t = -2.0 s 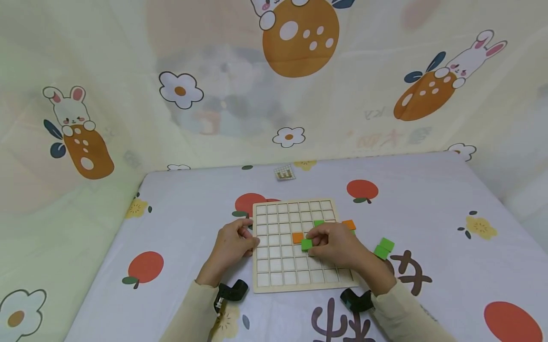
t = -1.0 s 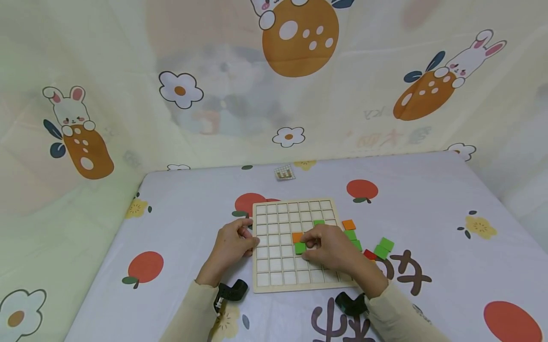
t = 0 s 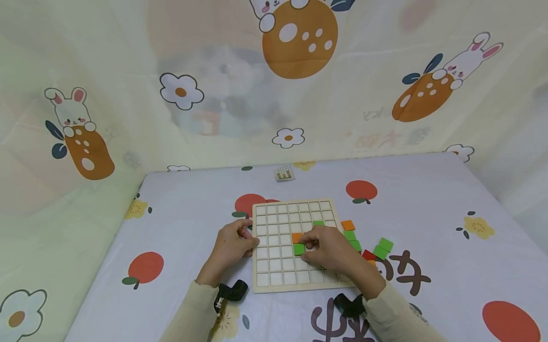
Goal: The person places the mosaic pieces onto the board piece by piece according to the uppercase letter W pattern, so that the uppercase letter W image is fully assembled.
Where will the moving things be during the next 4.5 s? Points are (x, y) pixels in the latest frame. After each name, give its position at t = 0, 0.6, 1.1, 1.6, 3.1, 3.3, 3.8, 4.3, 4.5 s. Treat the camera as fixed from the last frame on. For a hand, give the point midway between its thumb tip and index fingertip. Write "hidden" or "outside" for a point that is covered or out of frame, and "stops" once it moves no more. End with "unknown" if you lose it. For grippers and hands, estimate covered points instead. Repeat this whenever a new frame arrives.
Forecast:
right hand: (309, 249) (312, 243) (338, 225) (356, 222) (356, 224) (355, 226) stops

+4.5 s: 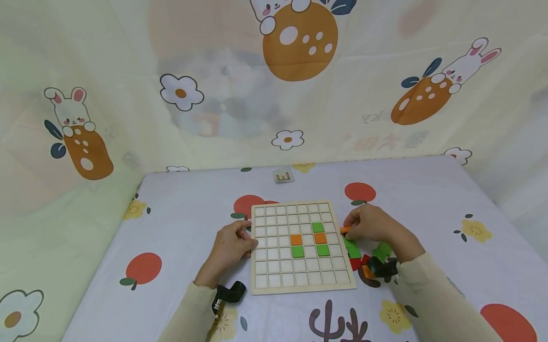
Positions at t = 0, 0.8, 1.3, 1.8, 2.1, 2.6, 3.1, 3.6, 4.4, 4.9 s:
orange square tile: (345, 230) (345, 235) (347, 236) (347, 233) (339, 233) (315, 251) (302, 261) stops
right hand: (352, 231) (351, 237) (352, 239) (353, 236) (346, 235) (325, 251) (312, 260) (309, 260) stops

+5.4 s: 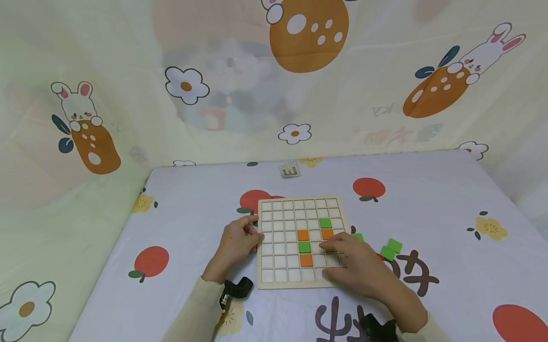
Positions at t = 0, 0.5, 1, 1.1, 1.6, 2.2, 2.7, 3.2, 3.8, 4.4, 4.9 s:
green square tile: (358, 237) (358, 237) (358, 238) (358, 238) (358, 237) (358, 239) (357, 235) (357, 232) (352, 237) (331, 251) (323, 257)
right hand: (329, 255) (366, 241) (367, 239) (367, 239) (368, 235) (366, 238) (362, 234) (364, 231) (358, 237) (339, 251) (332, 256)

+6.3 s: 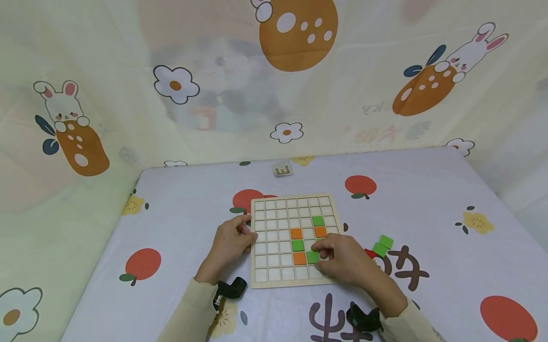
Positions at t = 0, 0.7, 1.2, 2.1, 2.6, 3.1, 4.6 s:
red quarter-circle tile: hidden hidden (370, 254) (360, 258) (358, 257) (356, 254) (330, 254)
green square tile: (354, 249) (354, 249) (354, 249) (351, 239) (347, 228) stops
red quarter-circle tile: (356, 259) (356, 259) (356, 259) (353, 249) (350, 240) stops
right hand: (322, 255) (330, 250) (358, 246) (371, 259) (364, 257) (364, 252) (339, 249)

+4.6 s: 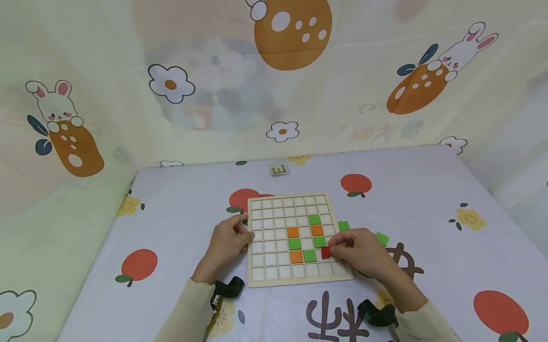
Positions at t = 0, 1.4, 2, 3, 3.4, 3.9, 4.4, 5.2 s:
right hand: (336, 246) (330, 248) (330, 248) (330, 251) (342, 237) (351, 224) stops

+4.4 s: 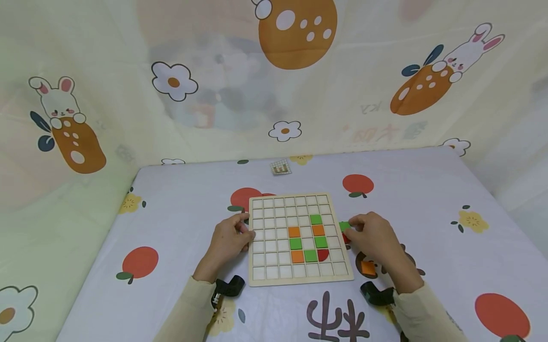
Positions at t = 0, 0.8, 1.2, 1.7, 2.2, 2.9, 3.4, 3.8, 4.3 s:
green square tile: (345, 226) (344, 226) (345, 226) (345, 225) (345, 225) (341, 220) (338, 220) (336, 216) (307, 216)
right hand: (353, 227) (355, 225) (356, 223) (356, 224) (352, 224) (347, 219) (343, 222) (341, 217) (314, 217)

